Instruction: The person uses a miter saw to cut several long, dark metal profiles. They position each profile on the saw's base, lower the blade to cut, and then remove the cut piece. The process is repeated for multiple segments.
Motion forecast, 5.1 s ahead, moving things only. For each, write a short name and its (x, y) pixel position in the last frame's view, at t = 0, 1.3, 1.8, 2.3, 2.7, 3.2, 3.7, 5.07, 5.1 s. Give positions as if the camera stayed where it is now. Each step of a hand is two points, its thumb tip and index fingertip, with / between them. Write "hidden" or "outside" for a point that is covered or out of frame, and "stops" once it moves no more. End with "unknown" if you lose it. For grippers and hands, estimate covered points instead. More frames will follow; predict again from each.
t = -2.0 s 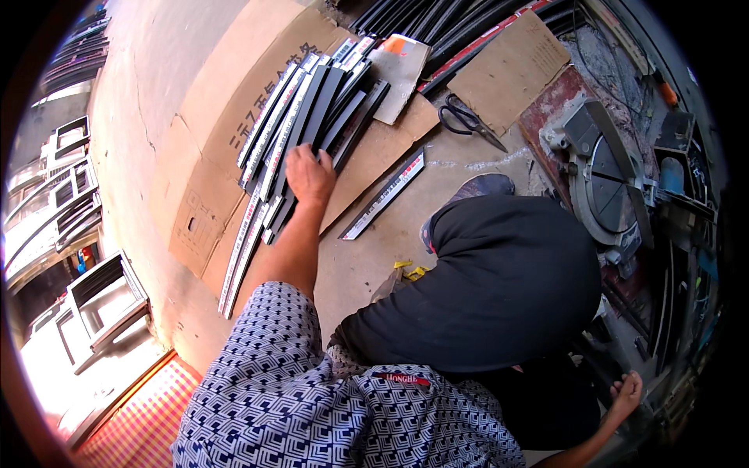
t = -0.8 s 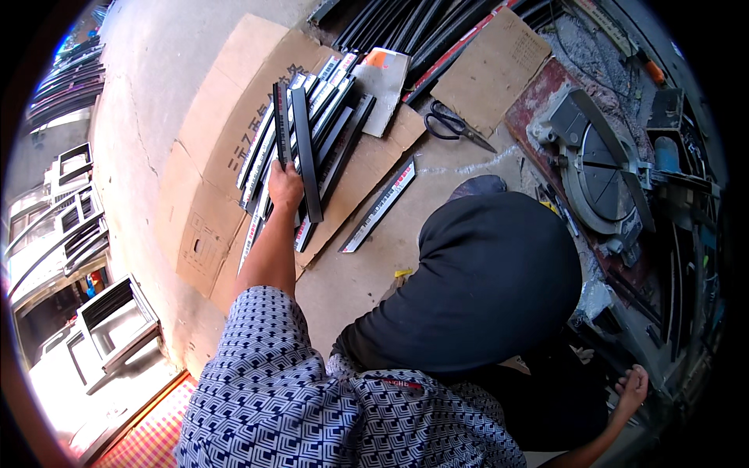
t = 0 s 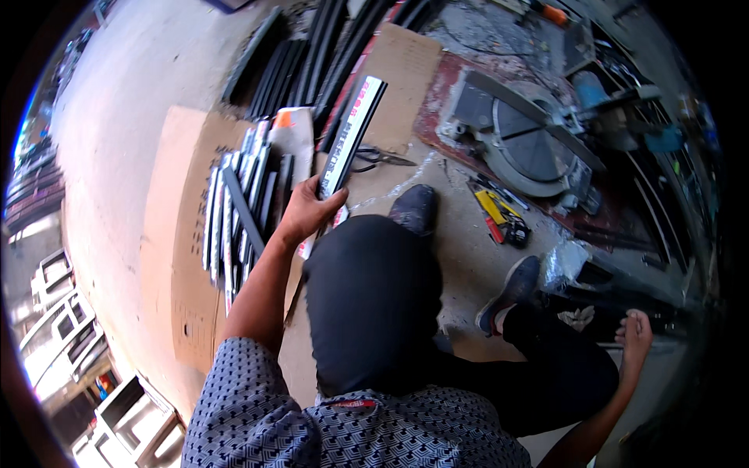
dark metal profile with white printed film: (342, 158) (473, 104) stops
miter saw with teal handle: (556, 129) (556, 129) (556, 129) (556, 129) (556, 129) (556, 129) (556, 129) (607, 126) (607, 125)
left hand: (346, 193)/(339, 193) (454, 104)/(444, 76) (458, 100)/(437, 76) (460, 101)/(434, 83) (461, 101)/(435, 84) (460, 102)/(432, 84) (463, 104)/(436, 86) (470, 105)/(445, 87) (470, 105)/(445, 88)
right hand: (632, 314)/(628, 312) (624, 329)/(617, 332) (623, 331)/(616, 335) (625, 325)/(618, 331) (625, 324)/(618, 330) (625, 323)/(619, 328) (647, 297)/(639, 299) (679, 129)/(674, 132) (678, 130)/(674, 134)

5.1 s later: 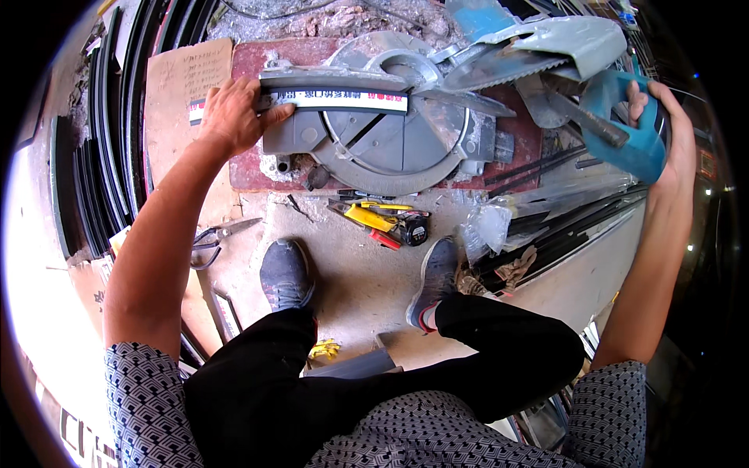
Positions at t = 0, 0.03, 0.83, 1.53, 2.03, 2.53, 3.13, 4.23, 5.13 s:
miter saw with teal handle: (521, 76) (522, 76) (496, 102) (480, 112) (474, 118) (474, 126) (473, 126) (490, 102) (475, 110)
right hand: (648, 82)/(637, 82) (649, 86)/(638, 85) (590, 159)/(618, 141) (529, 195)/(589, 168) (507, 207)/(575, 179) (495, 212)/(568, 185) (491, 211)/(567, 184) (573, 172)/(606, 144) (519, 195)/(583, 168)

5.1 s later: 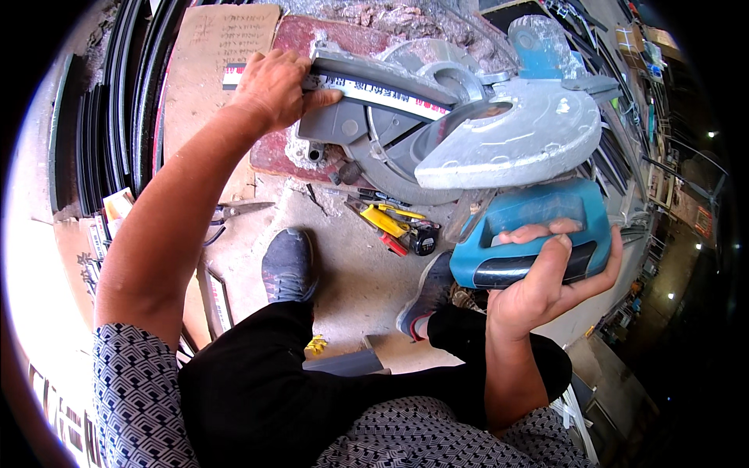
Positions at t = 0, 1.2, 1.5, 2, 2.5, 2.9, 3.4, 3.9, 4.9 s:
miter saw with teal handle: (515, 140) (512, 145) (514, 146) (515, 151) (512, 152) (506, 152) (498, 149) (527, 150) (570, 109)
left hand: (341, 97)/(298, 71) (339, 98)/(298, 74) (335, 96)/(292, 78) (331, 97)/(289, 79) (332, 97)/(290, 77) (333, 97)/(292, 76) (334, 97)/(290, 79) (333, 96)/(293, 73) (334, 108)/(289, 91)
right hand: (557, 236)/(610, 222) (534, 239)/(590, 233) (528, 236)/(586, 229) (524, 236)/(583, 230) (511, 234)/(572, 232) (491, 237)/(562, 231) (479, 234)/(545, 232) (570, 225)/(614, 215) (676, 149)/(668, 143)

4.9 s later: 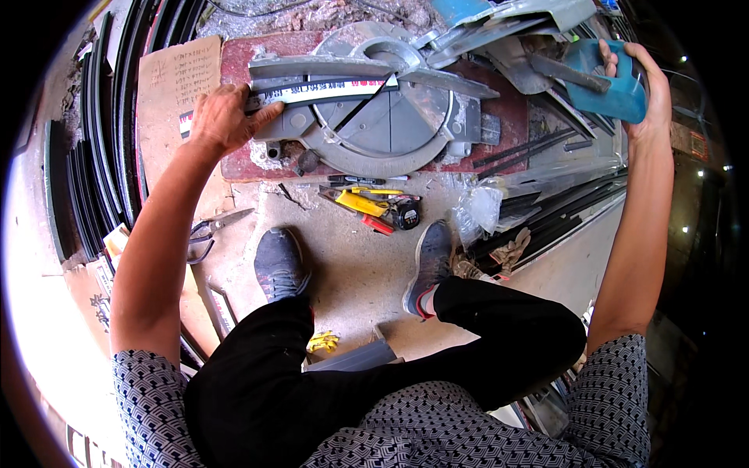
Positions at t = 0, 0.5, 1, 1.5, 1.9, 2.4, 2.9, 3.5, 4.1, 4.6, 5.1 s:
dark metal profile with white printed film: (287, 97) (293, 133) (291, 148) (295, 153) (299, 157) (300, 165) (301, 157) (155, 140) (255, 106) (279, 97) (280, 96)
miter saw with teal handle: (503, 44) (497, 44) (499, 39) (498, 38) (499, 40) (499, 41) (499, 42) (498, 39) (499, 39) (501, 42) (489, 50)
left hand: (282, 110)/(243, 107) (272, 164)/(233, 150) (245, 177)/(223, 164) (246, 176)/(222, 163) (243, 172)/(221, 159) (236, 174)/(220, 158) (245, 172)/(221, 156) (168, 118)/(210, 119) (294, 95)/(301, 112) (314, 109)/(315, 128) (250, 112)/(228, 74)

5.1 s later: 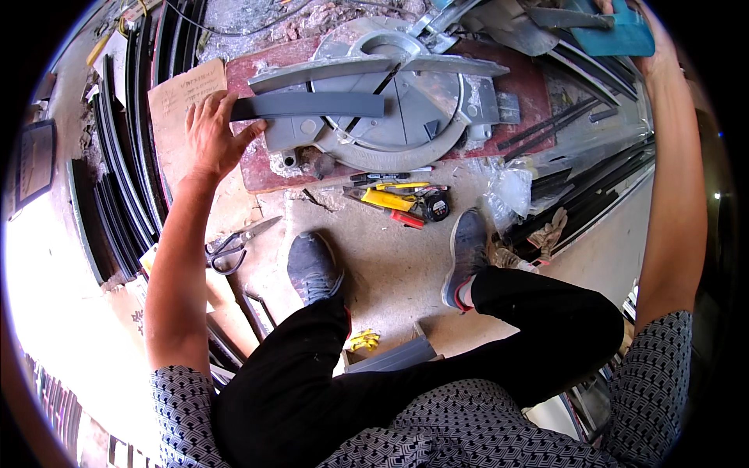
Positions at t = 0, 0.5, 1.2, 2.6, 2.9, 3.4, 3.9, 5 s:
dark metal profile with white printed film: (290, 105) (292, 94) (298, 94) stops
miter saw with teal handle: (486, 23) (488, 29) (489, 30) (490, 32) (489, 31) (490, 23) (497, 16) (451, 57)
left hand: (263, 125)/(235, 92) (269, 113)/(250, 97) (273, 113)/(250, 96) (277, 111)/(252, 104) stops

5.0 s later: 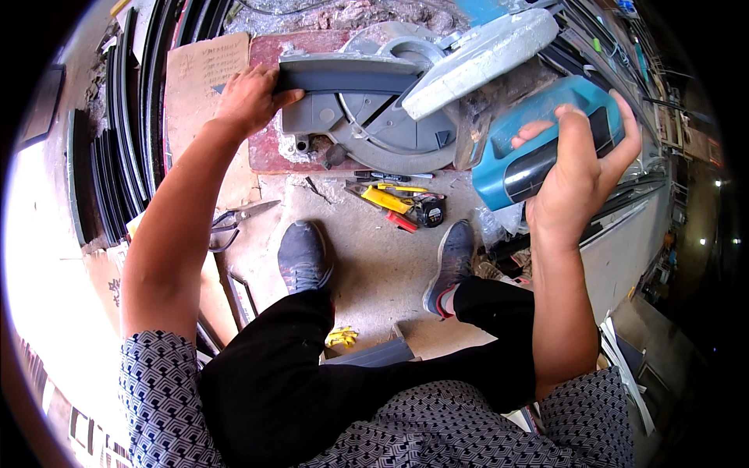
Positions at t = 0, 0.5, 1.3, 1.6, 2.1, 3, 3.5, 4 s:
miter saw with teal handle: (486, 76) (465, 82) (449, 86) (449, 87) (447, 88) (440, 91) (440, 92) (435, 94)
right hand: (568, 114)/(598, 96) (532, 130)/(579, 108) (492, 152)/(552, 124) (490, 156)/(550, 127) (488, 157)/(550, 129) (477, 157)/(542, 133) (467, 161)/(532, 138) (447, 165)/(515, 143)

